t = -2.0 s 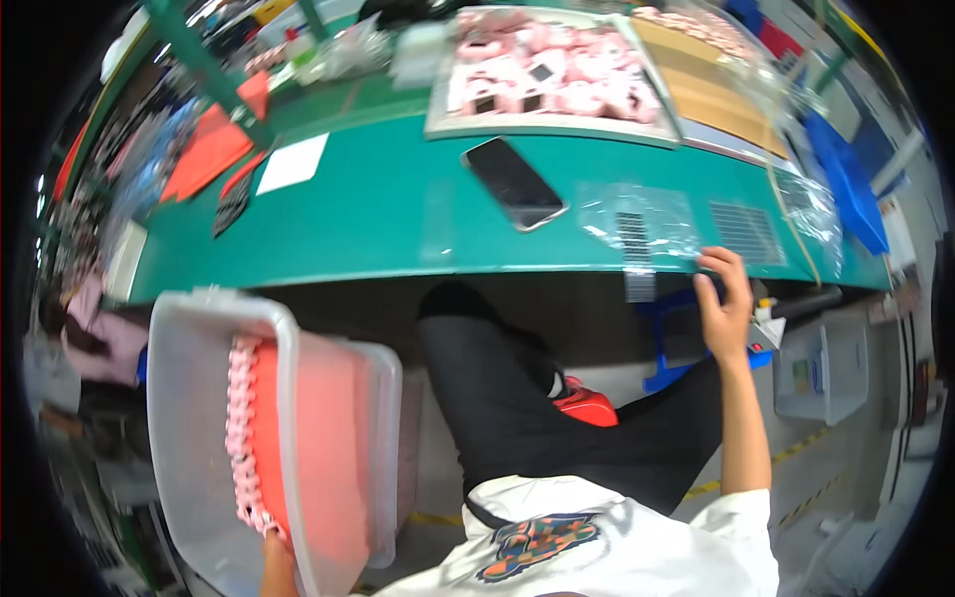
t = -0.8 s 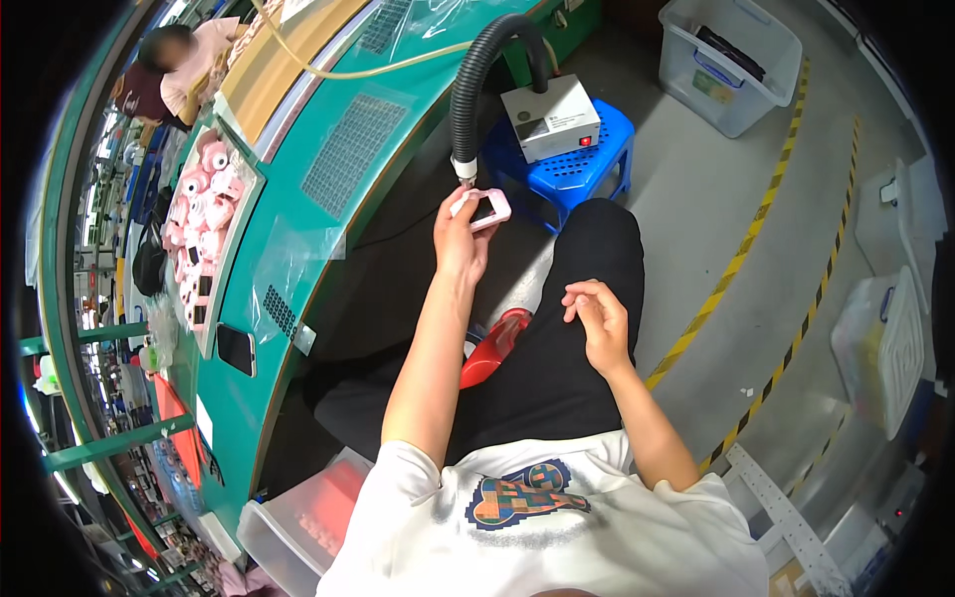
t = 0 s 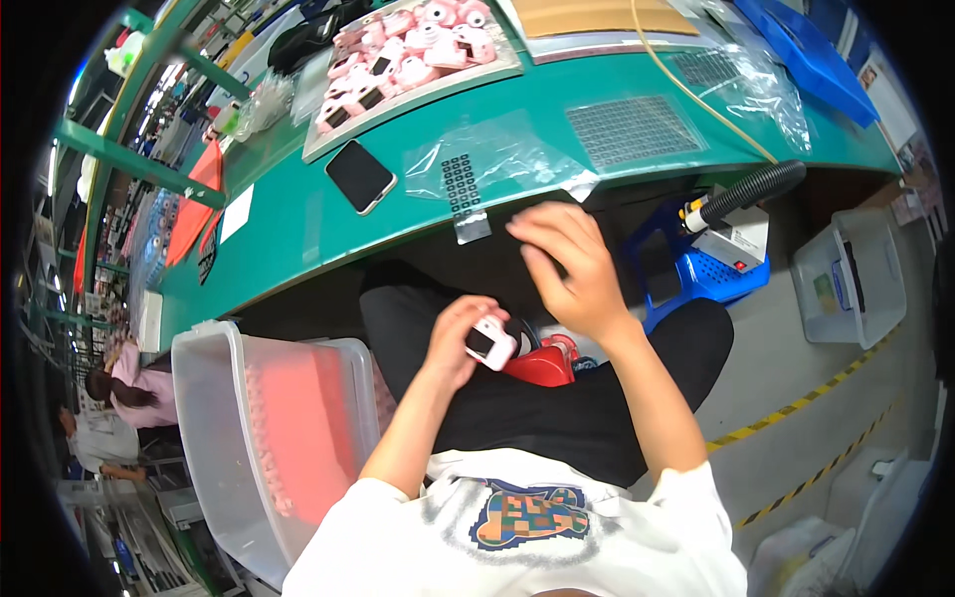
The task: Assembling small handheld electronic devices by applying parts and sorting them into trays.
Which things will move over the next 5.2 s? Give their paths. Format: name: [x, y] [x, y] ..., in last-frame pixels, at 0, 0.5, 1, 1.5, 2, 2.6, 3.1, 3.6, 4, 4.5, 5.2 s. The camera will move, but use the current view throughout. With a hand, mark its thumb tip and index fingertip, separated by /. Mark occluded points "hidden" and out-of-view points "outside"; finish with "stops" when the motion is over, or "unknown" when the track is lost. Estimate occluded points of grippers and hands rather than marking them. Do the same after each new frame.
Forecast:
pink toy camera: [489, 343] [486, 280] [490, 289] [495, 288] [473, 315] [476, 319] [475, 321] [474, 321] [472, 320] [470, 323] [453, 249]
left hand: [487, 309]/[498, 305] [465, 227]/[480, 223] [464, 228]/[474, 228] [464, 228]/[476, 227] [438, 277]/[447, 277] [446, 290]/[451, 290] [443, 292]/[450, 291] [441, 292]/[449, 291] [442, 291]/[448, 290] [434, 293]/[441, 293] [382, 310]/[394, 301]
right hand: [540, 257]/[527, 240] [487, 222]/[479, 214] [484, 223]/[482, 221] [485, 222]/[486, 222] [492, 308]/[490, 304] [498, 317]/[487, 312] [494, 322]/[483, 318] [489, 320]/[486, 322] [493, 319]/[484, 314] [489, 339]/[473, 319] [462, 235]/[455, 223]

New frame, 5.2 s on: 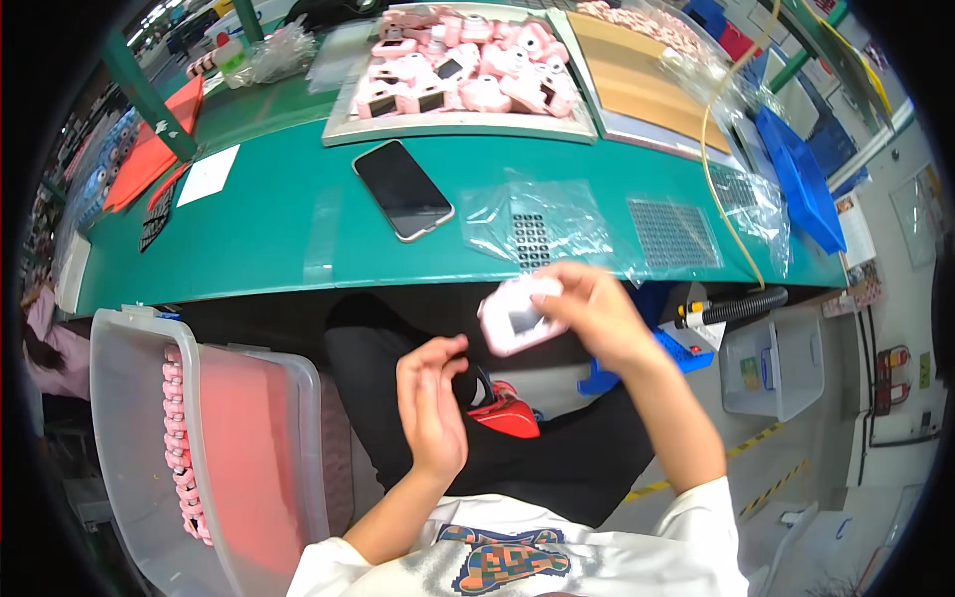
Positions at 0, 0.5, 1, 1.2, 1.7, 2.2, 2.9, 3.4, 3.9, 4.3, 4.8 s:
pink toy camera: [519, 313] [521, 29] hidden hidden hidden hidden hidden hidden hidden hidden hidden
pink toy camera: [201, 533] [201, 533] [201, 533] [201, 533] [201, 531] [271, 530] [579, 439] [650, 337] [658, 330] [603, 364] [492, 374]
left hand: [428, 365]/[443, 357] [345, 457]/[352, 455] [160, 476]/[164, 472] [200, 512]/[197, 508] [210, 518]/[200, 513] [164, 525]/[157, 513] [528, 443]/[571, 401] [558, 429]/[567, 411] [539, 400]/[542, 396] [549, 391]/[551, 375] [478, 356]/[491, 339]
right hand: [538, 304]/[525, 286] [509, 37]/[511, 32] [506, 100]/[497, 84] [544, 191]/[530, 174] [648, 286]/[644, 270] [606, 322]/[600, 307] [559, 431]/[544, 406] [647, 339]/[642, 330] [659, 332]/[655, 323] [604, 370]/[608, 361] [545, 355]/[551, 337]

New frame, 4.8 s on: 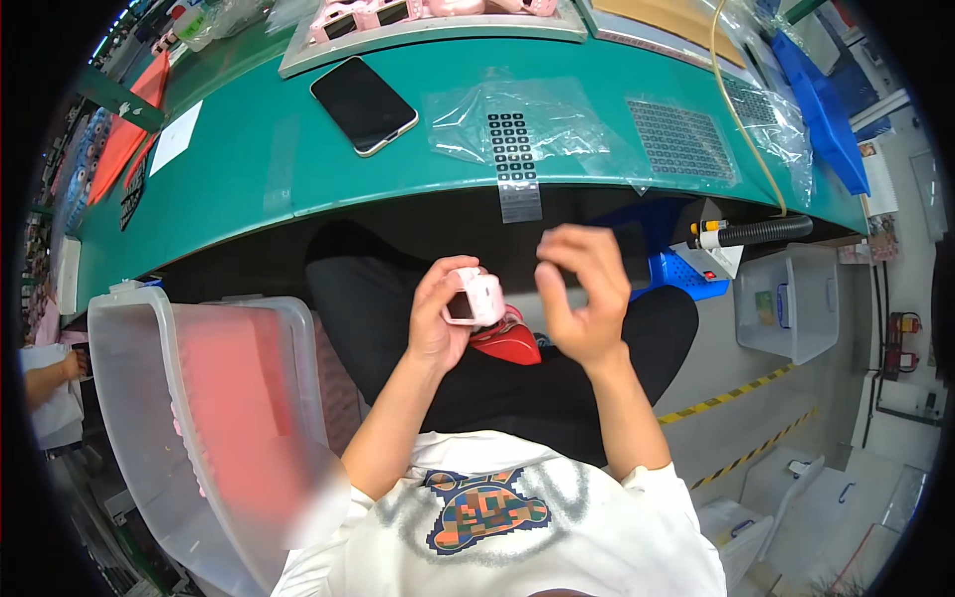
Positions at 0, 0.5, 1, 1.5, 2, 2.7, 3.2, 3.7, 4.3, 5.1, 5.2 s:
pink toy camera: [475, 297] [505, 261] [517, 258] [485, 288] [508, 301] [490, 319] [487, 319] [471, 299] [414, 178] [366, 76] [353, 55]
left hand: [461, 277]/[476, 258] [492, 210]/[511, 197] [494, 206]/[514, 195] [460, 270]/[478, 240] [507, 304]/[500, 251] [500, 308]/[492, 257] [473, 298]/[478, 259] [458, 280]/[463, 245] [371, 183]/[394, 131] [336, 73]/[357, 54] [328, 50]/[345, 37]
right hand: [533, 274]/[538, 252] [522, 200]/[514, 185] [520, 200]/[517, 192] [529, 193]/[523, 187] [544, 293]/[535, 291] [525, 326]/[514, 301] [518, 336]/[501, 301] [558, 291]/[547, 264] [556, 293]/[547, 287] [541, 308]/[534, 302] [542, 309]/[534, 303]

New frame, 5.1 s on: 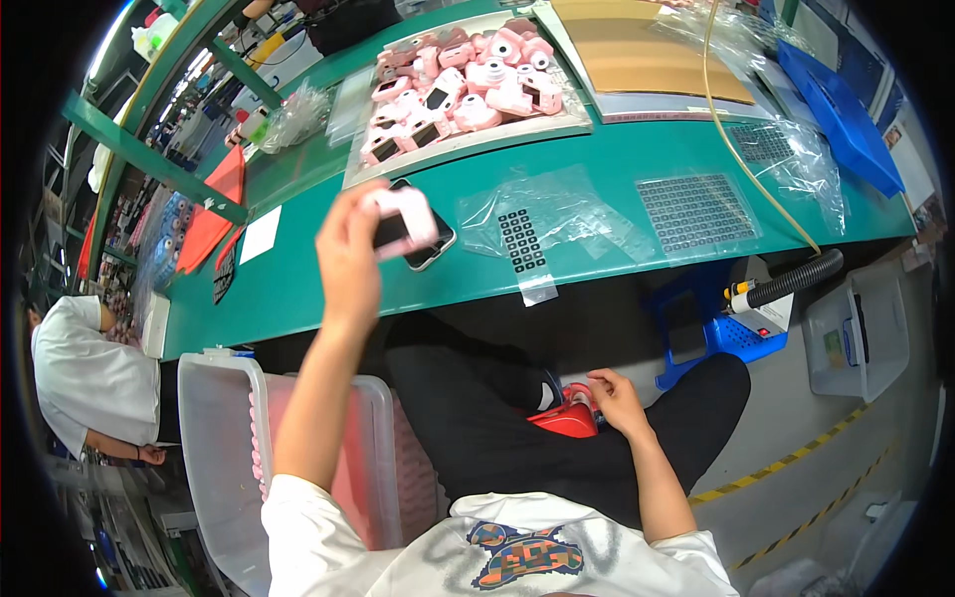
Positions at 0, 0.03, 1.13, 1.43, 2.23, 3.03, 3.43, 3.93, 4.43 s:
pink toy camera: [397, 222] [388, 200] hidden hidden hidden hidden hidden hidden hidden
pink toy camera: [271, 529] [271, 529] [271, 529] [272, 526] [277, 533] [561, 433] [705, 328] [714, 331] [551, 380]
left hand: [379, 214]/[394, 192] [371, 190]/[384, 173] [247, 468]/[252, 471] [284, 530]/[286, 532] [284, 509]/[277, 505] [519, 417]/[524, 389] [697, 320]/[698, 306] [707, 322]/[708, 310] [543, 343]/[559, 336]
right hand: [593, 386]/[588, 380] [594, 387]/[589, 381] [595, 384]/[591, 380] [604, 381]/[600, 379] [578, 405]/[581, 399] [586, 401]/[584, 399] [592, 391]/[591, 391] [584, 392]/[585, 389] [586, 310]/[571, 289]

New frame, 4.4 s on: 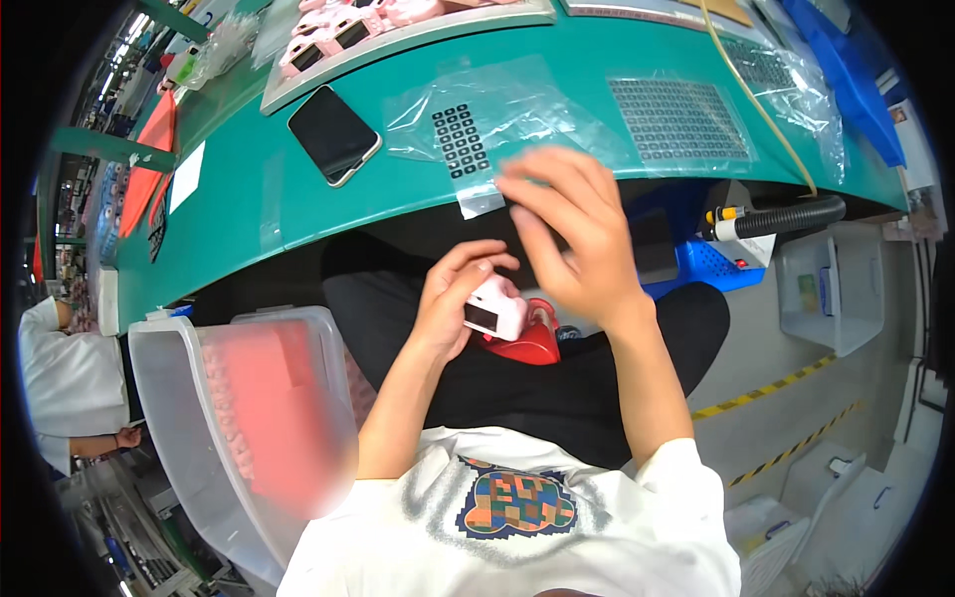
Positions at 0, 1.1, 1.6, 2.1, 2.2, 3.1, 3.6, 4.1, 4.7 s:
pink toy camera: [494, 309] [482, 267] [498, 238] [501, 201] [493, 198] [408, 142] [563, 359] [522, 358] [519, 358]
sheet of small black stickers: [460, 140] [455, 168] [464, 146] [451, 118] [455, 115] [481, 99] stops
left hand: [485, 264]/[504, 254] [461, 204]/[484, 198] [475, 171]/[497, 168] [466, 137]/[487, 141] [458, 129]/[478, 133] [360, 144]/[354, 133] [495, 317]/[533, 266] [518, 360]/[550, 299] [532, 354]/[554, 308]
right hand: [533, 224]/[513, 198] [504, 204]/[491, 189] [513, 164]/[503, 159] [500, 137]/[492, 137] [497, 133]/[488, 133] [570, 124]/[558, 120] [601, 293]/[593, 279] [568, 344]/[553, 343] [567, 342]/[554, 341]

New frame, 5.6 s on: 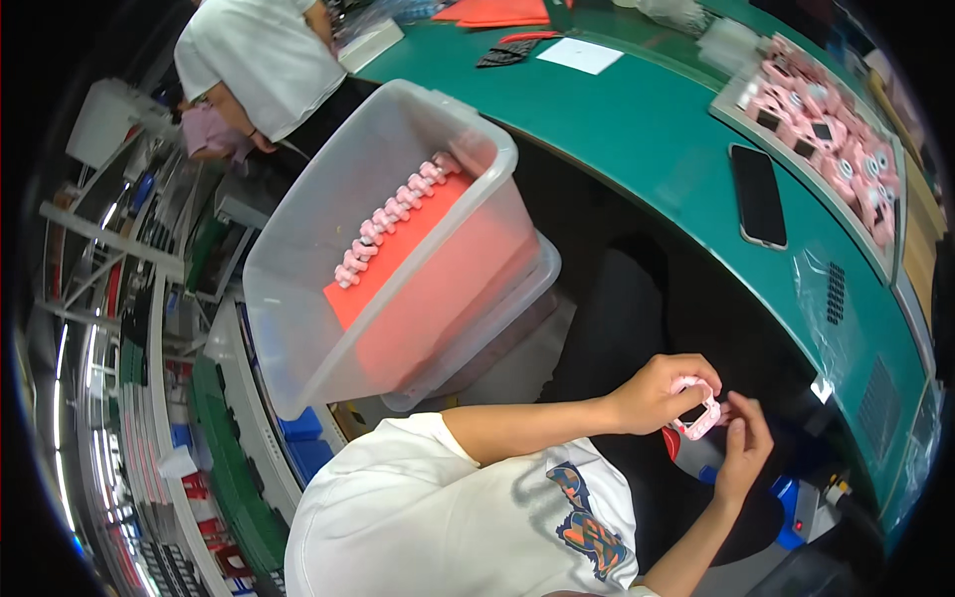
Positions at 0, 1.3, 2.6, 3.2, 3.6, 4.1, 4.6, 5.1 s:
pink toy camera: [697, 409] [864, 376] [856, 152] hidden hidden hidden hidden hidden
pink toy camera: [348, 275] [348, 275] [348, 275] [348, 275] [351, 267] [351, 279] [290, 218] [739, 480]
left hand: [704, 395]/[716, 395] [642, 379]/[652, 370] [539, 323]/[562, 305] [363, 242]/[369, 243] [373, 272]/[368, 256] [362, 278]/[355, 279] [291, 216]/[304, 208] [730, 468]/[745, 454]
right hand: [732, 421]/[731, 403] [852, 413]/[867, 405] [860, 166]/[870, 168] [840, 199]/[847, 179] [878, 366]/[884, 349] [879, 452]/[887, 441] [860, 443]/[869, 433] [746, 564]/[754, 562]

